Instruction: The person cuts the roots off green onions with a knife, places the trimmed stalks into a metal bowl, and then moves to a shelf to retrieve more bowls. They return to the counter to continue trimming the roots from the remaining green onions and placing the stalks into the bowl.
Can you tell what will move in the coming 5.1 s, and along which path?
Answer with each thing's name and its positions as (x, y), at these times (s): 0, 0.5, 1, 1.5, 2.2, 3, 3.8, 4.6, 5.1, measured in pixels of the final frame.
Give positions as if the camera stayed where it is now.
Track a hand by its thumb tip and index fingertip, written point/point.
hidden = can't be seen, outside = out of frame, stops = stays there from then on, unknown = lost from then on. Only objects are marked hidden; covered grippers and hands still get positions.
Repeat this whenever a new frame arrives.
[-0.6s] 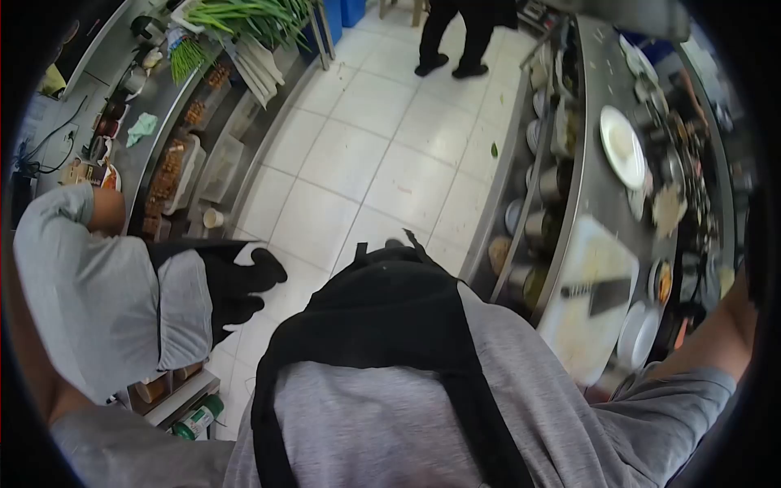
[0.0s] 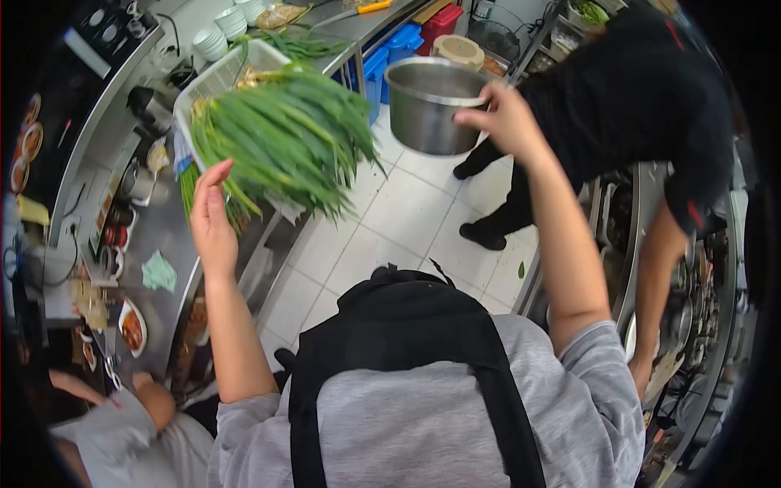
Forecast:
stainless steel bowl: (436, 106) (401, 32) (343, 16) (339, 19) (339, 19) (339, 19) (343, 14) outside outside
handful of cut green onion stalks: hidden outside outside outside outside outside (338, 8) outside outside
left hand: (218, 180)/(230, 160) (322, 57)/(322, 48) (315, 17)/(309, 16) outside outside outside (328, 11)/(306, 12) (307, 25)/(291, 34) (286, 36)/(279, 40)
right hand: (459, 117)/(484, 101) (411, 40)/(422, 31) (367, 18)/(367, 8) outside outside outside outside outside outside

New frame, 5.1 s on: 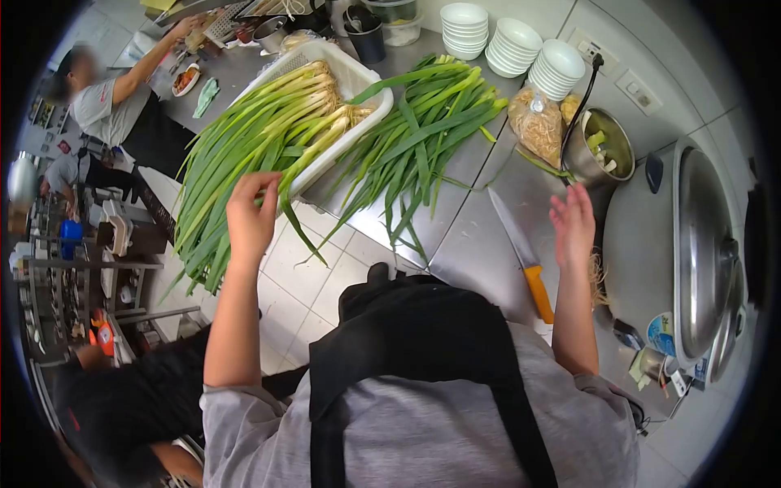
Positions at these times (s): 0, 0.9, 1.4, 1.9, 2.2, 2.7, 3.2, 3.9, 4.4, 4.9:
orange-handled knife: (525, 253) (525, 253) (525, 253) (525, 253) (525, 253) (525, 253) (525, 253) (525, 253) (525, 253) (528, 270)
bunch of green onions: (311, 149) (305, 161) (290, 142) (314, 154) (314, 149) (310, 149) (310, 155) (243, 142) (166, 112) (512, 181)
left hand: (275, 179)/(276, 170) (333, 153)/(325, 126) (320, 120)/(318, 92) (348, 131)/(341, 99) (343, 121)/(336, 107) (350, 132)/(357, 107) (355, 134)/(345, 100) (255, 53)/(264, 39) unknown
right hand: (570, 195)/(581, 188) (502, 332)/(521, 319) (524, 329)/(542, 314) (521, 344)/(539, 330) (519, 353)/(538, 342) (520, 353)/(539, 340) (517, 345)/(536, 333) (533, 340)/(551, 327) (531, 318)/(547, 302) (532, 316)/(547, 305)

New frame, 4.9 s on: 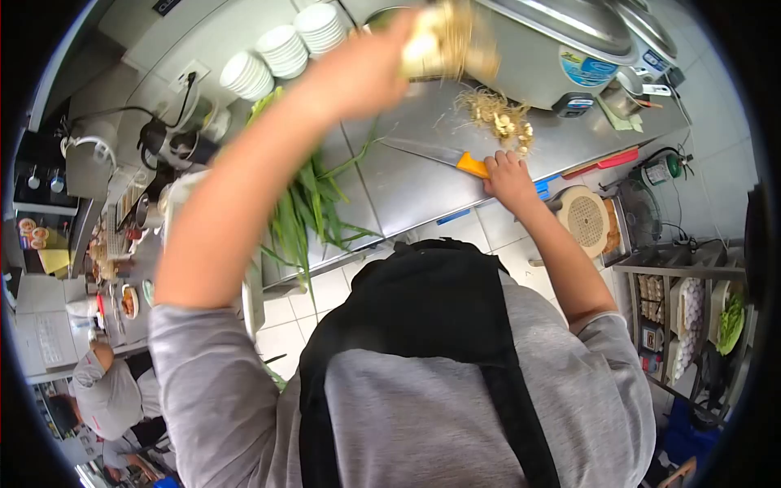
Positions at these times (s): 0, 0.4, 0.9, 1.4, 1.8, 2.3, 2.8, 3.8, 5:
orange-handled knife: (449, 156) (527, 194) (487, 177) (505, 176) (522, 223) (522, 214) (514, 195) (499, 190) (473, 153)
bunch of green onions: (330, 116) (344, 181) (341, 175) (377, 178) (382, 178) (377, 178) (357, 167) (358, 174) (358, 183)
left hand: (394, 81)/(397, 36) (439, 190)/(441, 138) (437, 175)/(435, 143) (437, 131)/(432, 123) (438, 138)/(433, 129) (426, 131)/(420, 127) (450, 139)/(438, 120) (457, 173)/(444, 136) (455, 171)/(443, 149)
right hand: (491, 179)/(490, 159) (544, 234)/(546, 229) (504, 211)/(508, 194) (518, 214)/(523, 198) (543, 262)/(546, 247) (538, 253)/(541, 239) (532, 235)/(536, 218) (514, 231)/(521, 218) (498, 199)/(487, 162)

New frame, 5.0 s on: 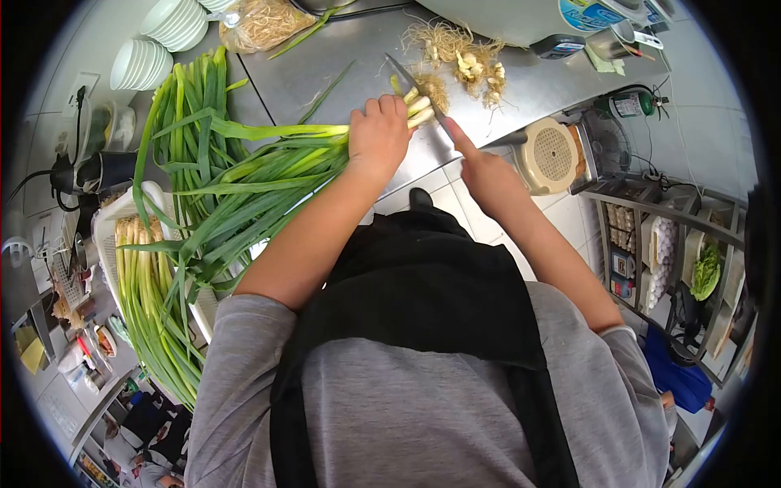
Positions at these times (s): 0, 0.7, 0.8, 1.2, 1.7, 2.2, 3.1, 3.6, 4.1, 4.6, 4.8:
orange-handled knife: (433, 107) (448, 126) (462, 130) (485, 118) (492, 116) (436, 165) (386, 113) (419, 139) (421, 139) (403, 130) (411, 128)
bunch of green onions: (289, 165) (289, 164) (285, 160) (298, 147) (319, 156) (290, 163) (292, 170) (275, 187) (181, 345) (206, 160) (211, 159)
clump of onion root trimmings: (432, 88) (432, 89) (446, 92) (469, 84) stops
left hand: (410, 129)/(391, 103) (409, 126)/(391, 104) (405, 124)/(386, 101) (422, 117)/(404, 86) (392, 155)/(343, 79) (380, 151)/(356, 116) (387, 144)/(359, 119) (365, 130)/(334, 101) (92, 291)/(72, 256) (183, 67)/(153, 77) (200, 66)/(165, 61)
right hand: (469, 165)/(453, 120) (475, 179)/(463, 133) (488, 185)/(480, 139) (507, 169)/(501, 125) (514, 176)/(511, 127) (474, 223)/(458, 172) (426, 162)/(403, 119) (460, 183)/(439, 141) (461, 177)/(440, 136) (456, 183)/(430, 132) (464, 203)/(440, 149)

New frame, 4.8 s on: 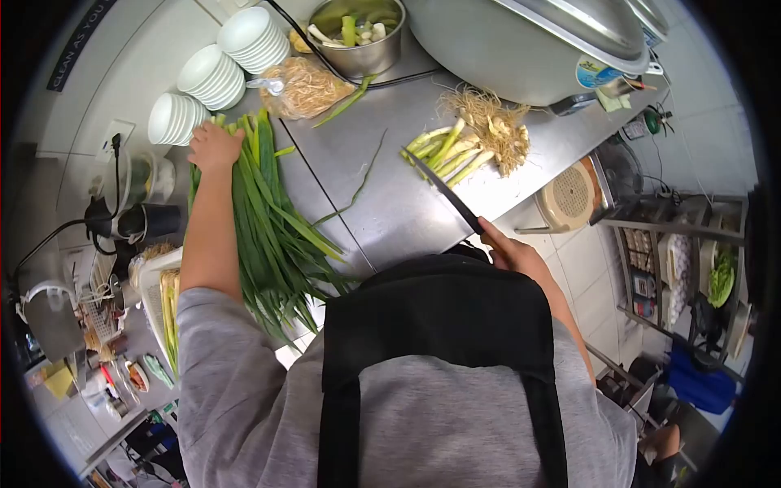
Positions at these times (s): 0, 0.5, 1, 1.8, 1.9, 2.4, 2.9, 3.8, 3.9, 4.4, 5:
orange-handled knife: (454, 200) (509, 211) (552, 207) (574, 230) (575, 222) (548, 190) (473, 191) (429, 226) (426, 222) (426, 216) (460, 209)
bunch of green onions: (256, 217) (244, 230) stops
handful of cut green onion stalks: (447, 152) (447, 152) (454, 149) (361, 24) (352, 22) stops
bunch of green onions: hidden hidden hidden hidden hidden (202, 370) (202, 370) (203, 345) (197, 345) (176, 371) (225, 325)
left hand: (245, 129)/(207, 120) (331, 238)/(339, 231) (459, 176)/(449, 113) (369, 1)/outside (419, 36)/(406, 32) (472, 146)/(451, 115) (173, 327)/(164, 320) (182, 304)/(165, 302) (174, 305)/(158, 301) (154, 333)/(133, 321) (267, 239)/(225, 192)
right hand: (501, 264)/(480, 219) (530, 266)/(530, 226) (566, 260)/(571, 223) (581, 276)/(588, 243) (581, 268)/(588, 235) (568, 239)/(568, 204) (504, 216)/(487, 185) (461, 267)/(451, 230) (460, 262)/(449, 226) (461, 252)/(445, 217) (487, 242)/(476, 205)

